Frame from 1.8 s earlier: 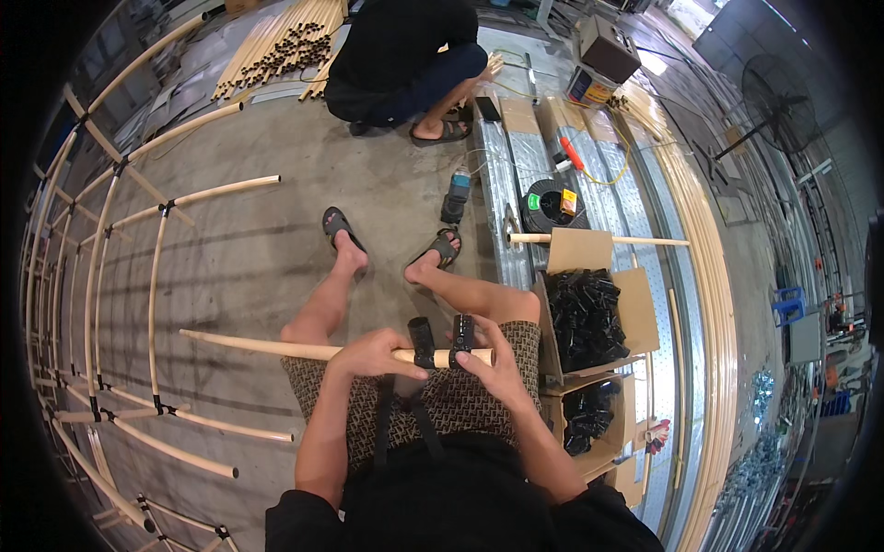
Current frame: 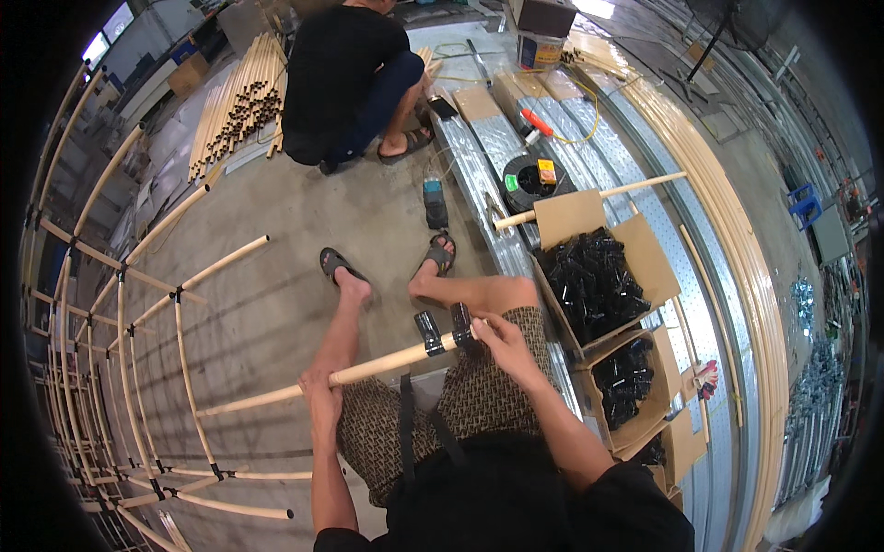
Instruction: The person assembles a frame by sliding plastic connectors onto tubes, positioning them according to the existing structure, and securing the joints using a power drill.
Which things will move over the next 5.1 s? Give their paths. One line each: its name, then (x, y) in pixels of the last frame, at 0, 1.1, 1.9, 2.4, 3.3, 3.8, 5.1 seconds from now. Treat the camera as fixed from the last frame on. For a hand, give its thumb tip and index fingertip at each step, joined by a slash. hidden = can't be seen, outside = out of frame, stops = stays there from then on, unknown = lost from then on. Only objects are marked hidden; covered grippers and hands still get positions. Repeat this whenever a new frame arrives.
long beige tube: (336, 378) (450, 373) (390, 387) (385, 393) (363, 387) (373, 398) (362, 402)
black plastic connector: (464, 333) (592, 333) (571, 326) (594, 324) hidden hidden hidden
black plastic connector: (430, 334) (561, 327) (559, 333) (574, 334) hidden hidden hidden
black plastic connector: hidden hidden (587, 316) (434, 342) (239, 410) (235, 430) (201, 433)
left hand: (339, 384)/(333, 374) (453, 384)/(446, 369) (461, 367)/(454, 337) (434, 353)/(425, 338) (232, 414)/(232, 416) (219, 438)/(225, 433) (214, 438)/(205, 431)
right hand: (478, 324)/(474, 317) (589, 382)/(596, 385) (597, 329)/(597, 315) (446, 350)/(442, 322) (531, 377)/(535, 360) (574, 366)/(576, 356) (555, 372)/(557, 357)

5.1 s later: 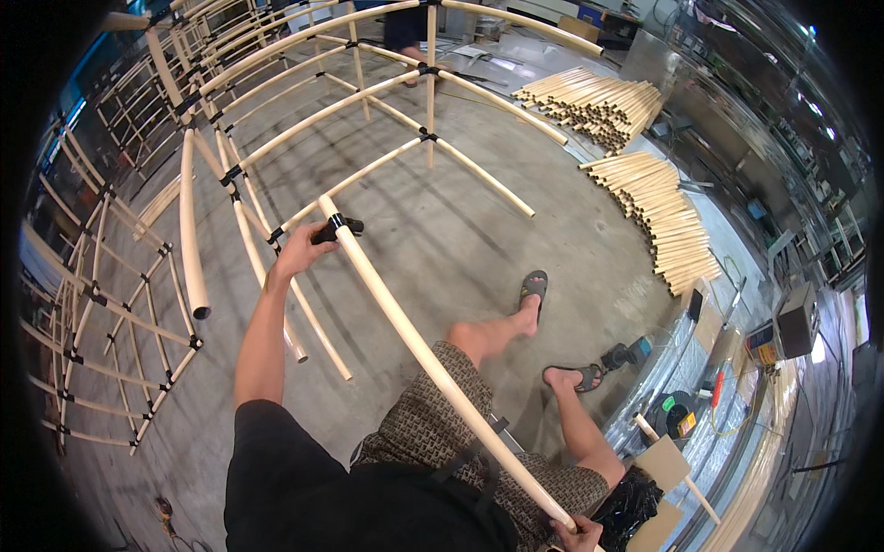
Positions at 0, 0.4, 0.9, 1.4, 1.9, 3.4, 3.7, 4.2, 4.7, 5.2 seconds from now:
long beige tube: (442, 379) (495, 372) (496, 381) (515, 387) (529, 432) (526, 431) (515, 425) (489, 411) (446, 380) (436, 367)
black plastic connector: hidden outside (640, 547) (633, 541) (639, 549) (640, 486) (653, 488) (660, 492) (654, 496) (650, 495)
black plastic connector: hidden (615, 551) (632, 541) (623, 535) (630, 542) (625, 478) (638, 483) (647, 490) stops
black plastic connector: (336, 228) (469, 318) (473, 325) (527, 404) (555, 473) (543, 453) (551, 460) (568, 465) hidden hidden
black plastic connector: hidden hidden hidden hidden hidden hidden hidden outside (560, 405) (533, 385)
left hand: (339, 246)/(338, 231) (453, 331)/(455, 311) (468, 353)/(469, 337) (517, 424)/(518, 409) (522, 457)/(541, 438) (517, 434)/(517, 422) (525, 439)/(515, 425) (549, 432)/(540, 428) (547, 407)/(550, 405) (541, 390)/(532, 384)
right hand: (557, 526)/(567, 520) (552, 481)/(566, 475) (554, 475)/(572, 469) (545, 462)/(582, 442) (539, 471)/(566, 457) outside (527, 545)/(529, 545) outside (554, 420)/(565, 397) (542, 436)/(551, 436)

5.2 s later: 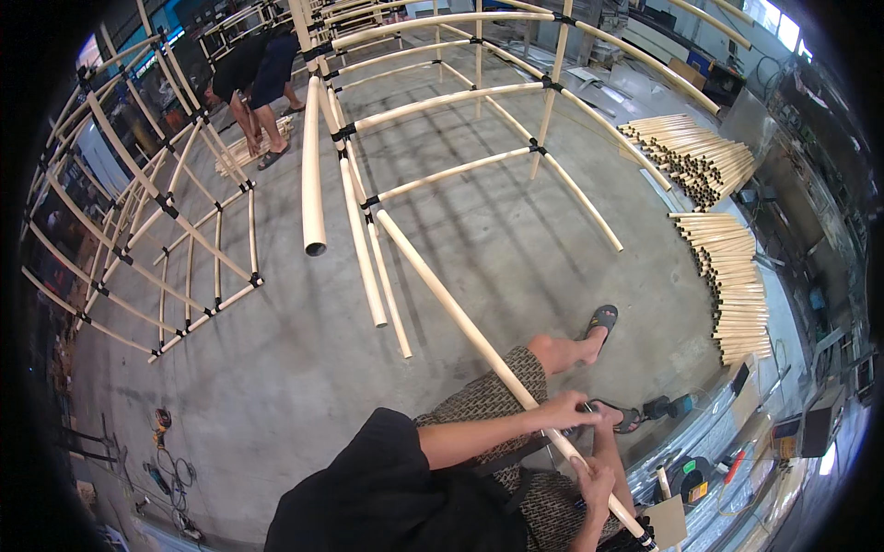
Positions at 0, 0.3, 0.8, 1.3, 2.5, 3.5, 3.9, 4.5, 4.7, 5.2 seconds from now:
long beige tube: (500, 368) (520, 363) (516, 372) (495, 380) (523, 396) (566, 427) (575, 474) (554, 458) (552, 457) (553, 448)
black plastic connector: (651, 545) hidden hidden hidden outside outside outside outside outside outside
black plastic connector: (645, 538) hidden hidden hidden outside outside outside outside outside outside
black plastic connector: hidden hidden hidden hidden hidden hidden hidden (567, 499) (570, 513) (602, 528)
black plastic connector: (586, 410) (507, 258) (400, 222) (402, 219) (466, 249) (564, 410) (565, 429) (536, 414) (533, 419) (536, 431)
left hand: (593, 417)/(585, 409) (513, 265)/(507, 270) (389, 205)/(394, 208) (398, 200)/(400, 212) (453, 269)/(455, 253) (554, 425)/(557, 413) (557, 398)/(551, 391) (548, 404)/(539, 403) (548, 406)/(541, 404) (555, 425)/(551, 418)
right hand: (576, 461)/(583, 464) (597, 484)/(605, 485) (590, 534)/(595, 533) (589, 532)/(595, 532) (579, 532)/(591, 533) (583, 497)/(596, 501) (575, 497)/(582, 505) outside outside outside

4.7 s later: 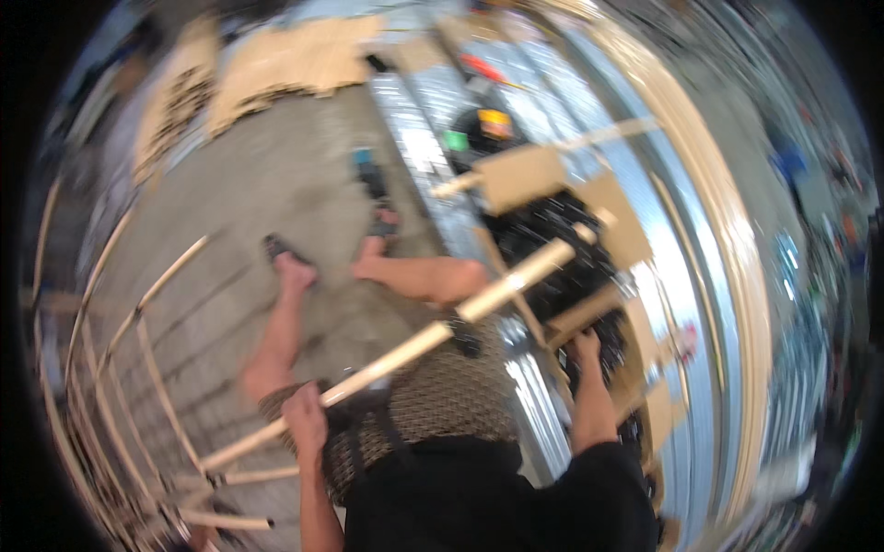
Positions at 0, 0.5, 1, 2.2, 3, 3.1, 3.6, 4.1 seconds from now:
long beige tube: (380, 368) (358, 382) (342, 385) (349, 375) (332, 390) (332, 392) (332, 394) (324, 402)
black plastic connector: (593, 225) (587, 243) (571, 257) (580, 257) (543, 266) (538, 266) (532, 265) (528, 273)
black plastic connector: (575, 241) (576, 259) (560, 270) (565, 267) (537, 279) (533, 279) (529, 280) (527, 286)
black plastic connector: (463, 335) (471, 326) hidden (467, 317) (457, 319) (454, 320) (451, 321) (447, 332)
black plastic connector: (329, 400) (338, 401) (328, 389) (347, 385) (355, 383) (355, 385) (352, 386) (345, 395)
black plastic connector: (610, 322) (607, 328) (376, 297) (192, 454) (222, 461) stops
left hand: (311, 389)/(315, 387) (330, 383)/(327, 380) (328, 377)/(310, 362) (196, 451)/(199, 451) (211, 469)/(220, 466) (209, 470)/(216, 467) (211, 463)/(212, 461) (234, 469)/(220, 457)
right hand: (573, 328)/(575, 324) (595, 323)/(595, 334) (392, 308)/(395, 312) (382, 363)/(406, 341) (390, 363)/(405, 345) (389, 364)/(404, 347) (387, 366)/(400, 348) (385, 372)/(394, 352)

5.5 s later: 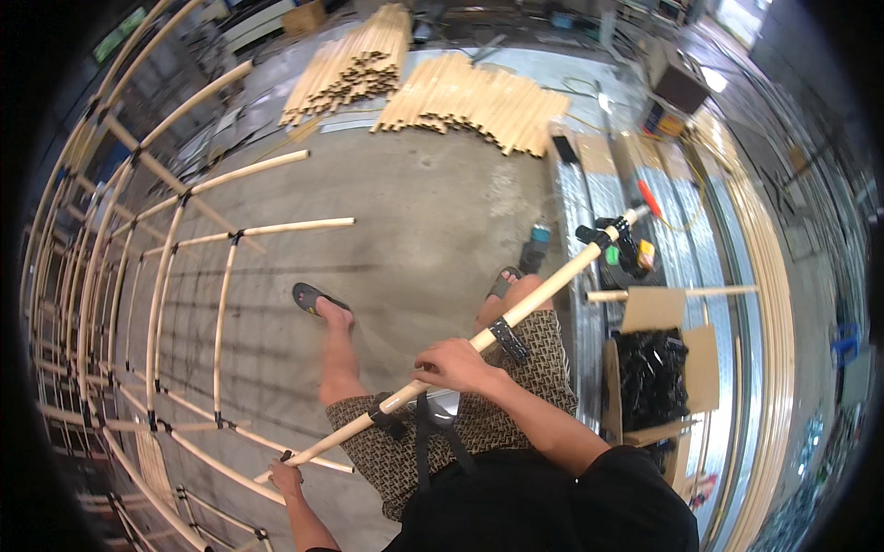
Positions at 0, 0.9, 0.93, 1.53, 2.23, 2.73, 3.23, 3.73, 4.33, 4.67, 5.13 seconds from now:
long beige tube: (435, 377) (349, 273) (345, 270) (314, 202) (348, 147) (371, 151) (387, 156) (406, 149) (402, 136) (406, 134) (394, 131)
black plastic connector: (623, 229) (437, 106) (431, 103) (383, 43) (412, 26) (415, 39) (413, 30) (424, 26) (413, 19) (420, 18) (404, 12)
black plastic connector: (595, 237) (418, 114) (412, 111) (390, 48) (406, 29) (415, 44) (412, 36) (425, 33) (415, 25) (423, 23) (408, 16)
black plastic connector: (508, 342) (396, 203) (392, 200) (355, 108) (385, 80) (394, 87) (399, 88) (415, 84) (407, 72) (416, 75) (405, 70)
black plastic connector: (387, 417) (333, 328) (330, 324) (298, 217) (340, 160) (360, 157) (378, 166) (398, 159) (395, 146) (398, 145) (389, 142)
black plastic connector: (285, 461) (267, 449) (265, 447) (219, 385) (255, 293) (293, 279) (350, 281) (362, 270) (368, 257) (367, 256) (362, 252)
left hand: (291, 462)/(278, 465) (274, 453)/(261, 455) (274, 452)/(262, 454) (237, 393)/(220, 396) (260, 285)/(257, 305) (302, 271)/(297, 289) (349, 270)/(352, 285) (364, 265)/(363, 273) (375, 253)/(369, 264) (376, 251)/(368, 261) (371, 246)/(362, 257)
right hand: (415, 378)/(423, 368) (349, 235)/(351, 250) (347, 228)/(348, 242) (350, 120)/(359, 129) (378, 86)/(379, 99) (392, 103)/(397, 110) (390, 100)/(395, 105) (409, 98)/(413, 104) (404, 86)/(410, 90) (409, 85)/(415, 88) (394, 79)/(401, 84)

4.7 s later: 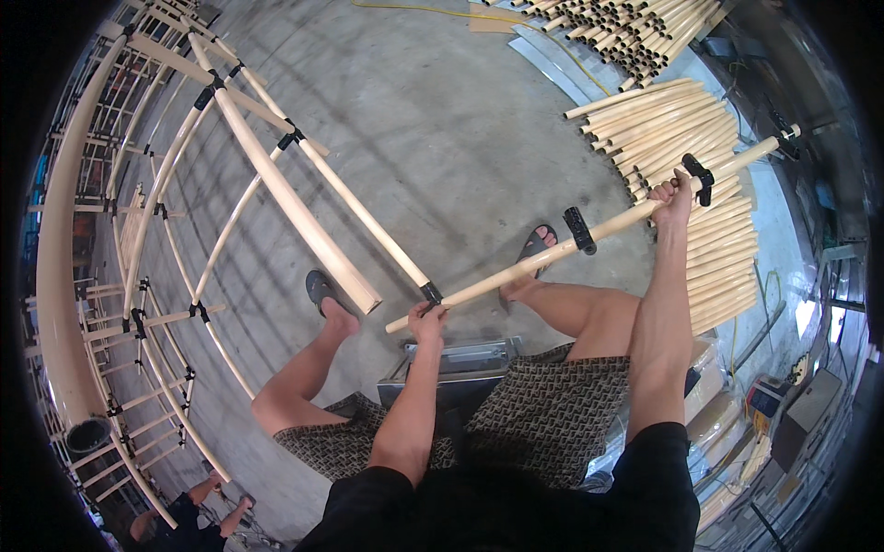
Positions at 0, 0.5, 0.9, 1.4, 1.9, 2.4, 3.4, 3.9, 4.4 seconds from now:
long beige tube: (602, 230) (594, 217) (586, 204) (562, 198) (536, 203) (550, 191) (544, 199) (565, 197) (564, 186)
black plastic connector: (789, 137) (788, 105) (774, 75) (751, 38) (737, 1) (736, 14) (740, 8) hidden hidden
black plastic connector: (785, 146) (786, 116) (772, 88) (757, 61) (750, 36) (745, 47) (749, 47) hidden hidden
black plastic connector: (699, 178) (697, 160) (683, 136) (656, 111) (620, 107) (614, 128) (611, 111) (657, 95) (657, 71)
black plastic connector: (580, 230) (573, 222) (562, 210) (536, 206) (503, 220) (499, 228) (485, 228) (508, 213) (513, 200)
left hand: (442, 306)/(427, 302) (440, 303)/(423, 298) (436, 303)/(421, 297) (435, 300)/(422, 294) (424, 295)/(410, 291) (501, 214)/(494, 238) (494, 224)/(495, 232) (518, 211)/(505, 220) (529, 195)/(512, 209)
right hand: (677, 168)/(677, 183) (671, 143)/(671, 162) (662, 124)/(659, 142) (632, 113)/(636, 135) (594, 118)/(601, 144) (581, 136)/(584, 153) (610, 109)/(596, 128) (663, 93)/(640, 111) (664, 64)/(639, 81)

